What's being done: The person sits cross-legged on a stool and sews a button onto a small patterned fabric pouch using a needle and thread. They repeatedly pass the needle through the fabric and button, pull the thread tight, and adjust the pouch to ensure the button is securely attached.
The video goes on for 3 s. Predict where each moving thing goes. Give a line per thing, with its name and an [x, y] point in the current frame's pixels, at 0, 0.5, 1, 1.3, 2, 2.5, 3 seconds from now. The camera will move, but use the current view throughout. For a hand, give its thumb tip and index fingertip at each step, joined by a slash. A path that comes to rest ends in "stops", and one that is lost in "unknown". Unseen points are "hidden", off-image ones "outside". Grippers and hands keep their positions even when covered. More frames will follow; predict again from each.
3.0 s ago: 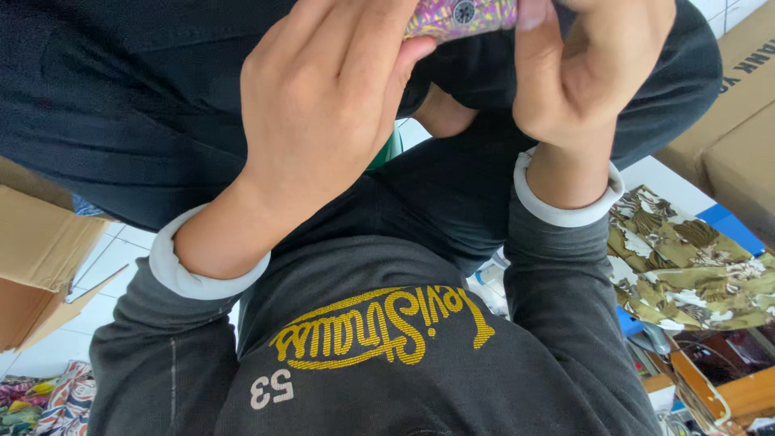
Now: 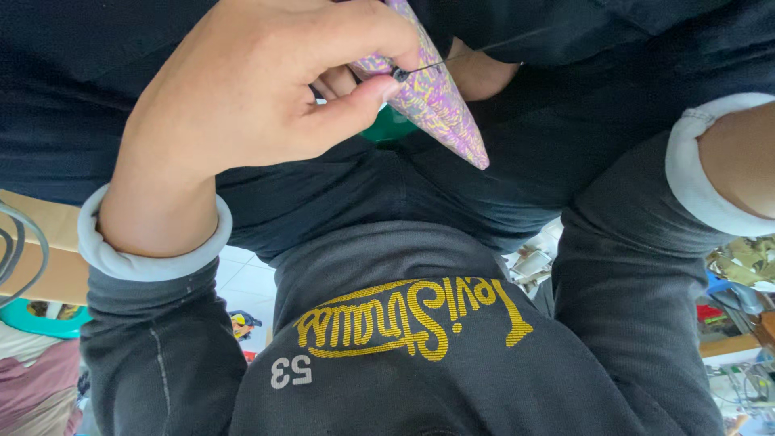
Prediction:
purple and yellow patterned fabric pouch with black button: [424, 87] [429, 83] [434, 99] [412, 88] [413, 89] [415, 91] [430, 88]
left hand: [383, 86]/[402, 62] [384, 75]/[405, 52] [391, 90]/[394, 70] [381, 99]/[369, 44] [381, 106]/[359, 70] [381, 109]/[362, 71] [402, 104]/[380, 72]

